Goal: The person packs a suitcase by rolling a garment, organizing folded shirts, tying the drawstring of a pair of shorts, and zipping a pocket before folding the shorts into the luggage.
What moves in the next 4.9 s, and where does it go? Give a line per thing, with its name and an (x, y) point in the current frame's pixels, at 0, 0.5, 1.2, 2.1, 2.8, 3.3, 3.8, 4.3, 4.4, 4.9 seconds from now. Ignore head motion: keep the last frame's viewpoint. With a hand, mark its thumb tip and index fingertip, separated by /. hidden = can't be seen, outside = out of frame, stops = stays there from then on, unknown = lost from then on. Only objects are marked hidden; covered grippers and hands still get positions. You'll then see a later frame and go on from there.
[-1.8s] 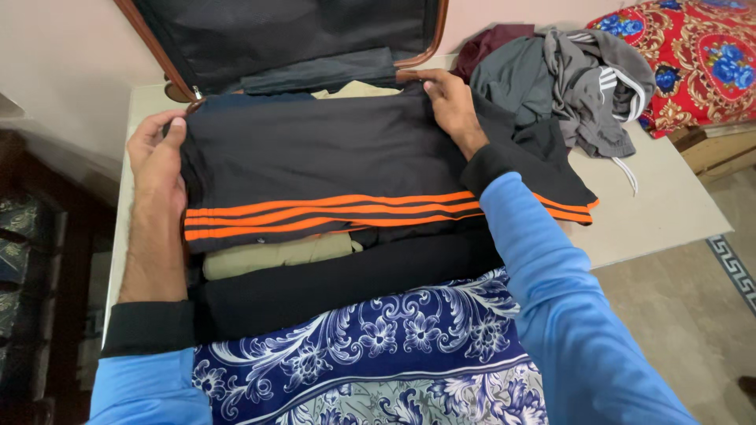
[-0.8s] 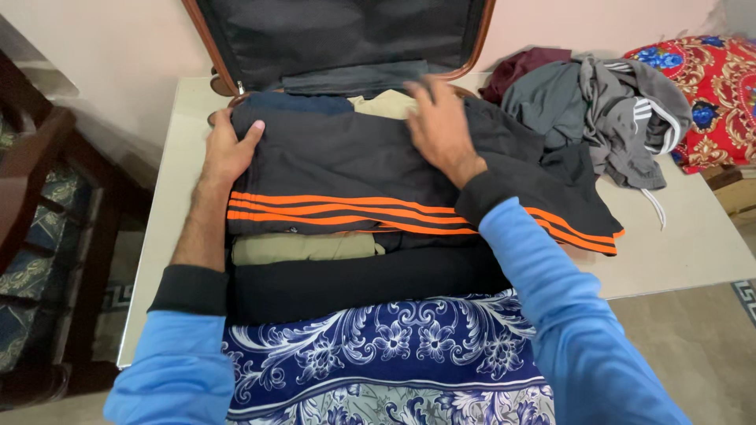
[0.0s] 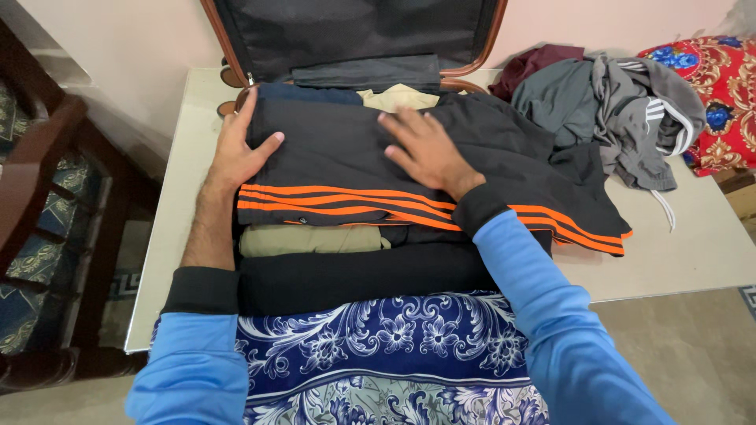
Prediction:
left hand: (276, 138)/(253, 92) (285, 148)/(272, 104) (249, 137)/(236, 86) (247, 157)/(222, 115) (246, 162)/(224, 119) (242, 160)/(221, 118) (242, 160)/(220, 118) (252, 168)/(231, 134) (255, 180)/(230, 139) (256, 190)/(229, 139)
right hand: (392, 153)/(389, 118) (316, 170)/(314, 135) (253, 243)/(259, 166) (269, 251)/(260, 197) (343, 229)/(316, 192) (462, 212)/(442, 180) (545, 200)/(529, 173) (455, 120)/(457, 91) (456, 116)/(454, 108) (466, 95)/(473, 89)

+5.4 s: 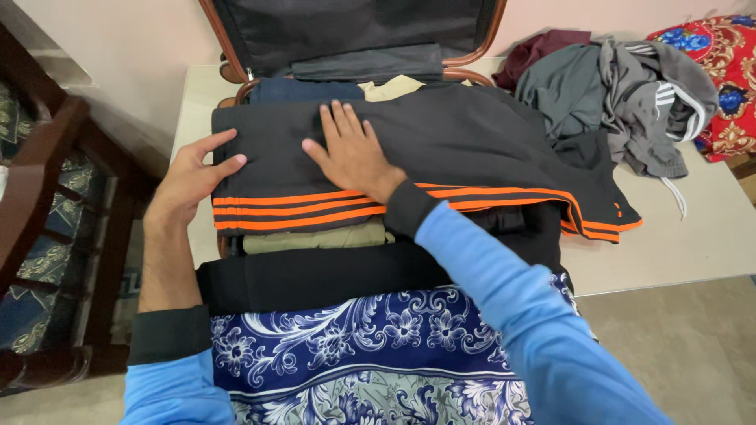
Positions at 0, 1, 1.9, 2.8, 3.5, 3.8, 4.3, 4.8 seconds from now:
black shorts with orange stripes: (413, 157) (475, 152) (495, 153) (422, 157) (438, 158) (449, 161) (452, 161) (445, 165)
left hand: (245, 157)/(239, 130) (357, 96)/(349, 67) (382, 175)/(354, 133) (196, 112)/(236, 108) (267, 105)/(249, 80) (305, 127)/(286, 80) (333, 109)/(310, 95) (298, 132)/(265, 112)
right hand: (311, 147)/(328, 109) (352, 151)/(355, 124) (406, 173)/(410, 132) (255, 193)/(261, 146) (297, 202)/(288, 173) (310, 204)/(308, 172) (325, 187)/(327, 168) (317, 210)/(310, 191)

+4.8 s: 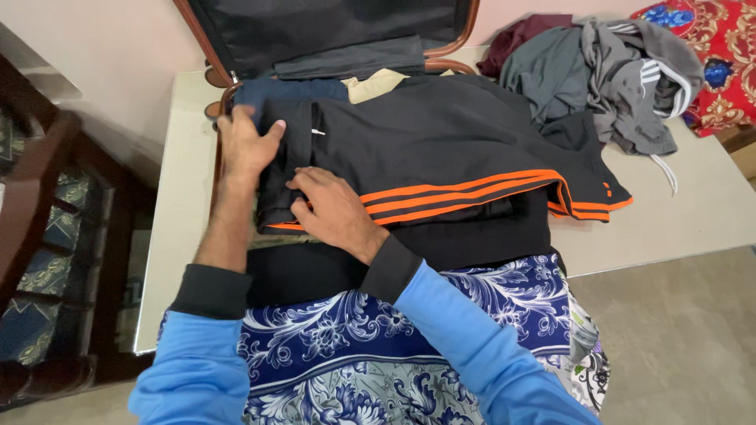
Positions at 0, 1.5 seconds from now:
black shorts with orange stripes: (428, 150) (379, 150)
left hand: (281, 127)/(248, 110) (211, 150)/(210, 156)
right hand: (300, 201)/(293, 183) (481, 191)/(464, 151)

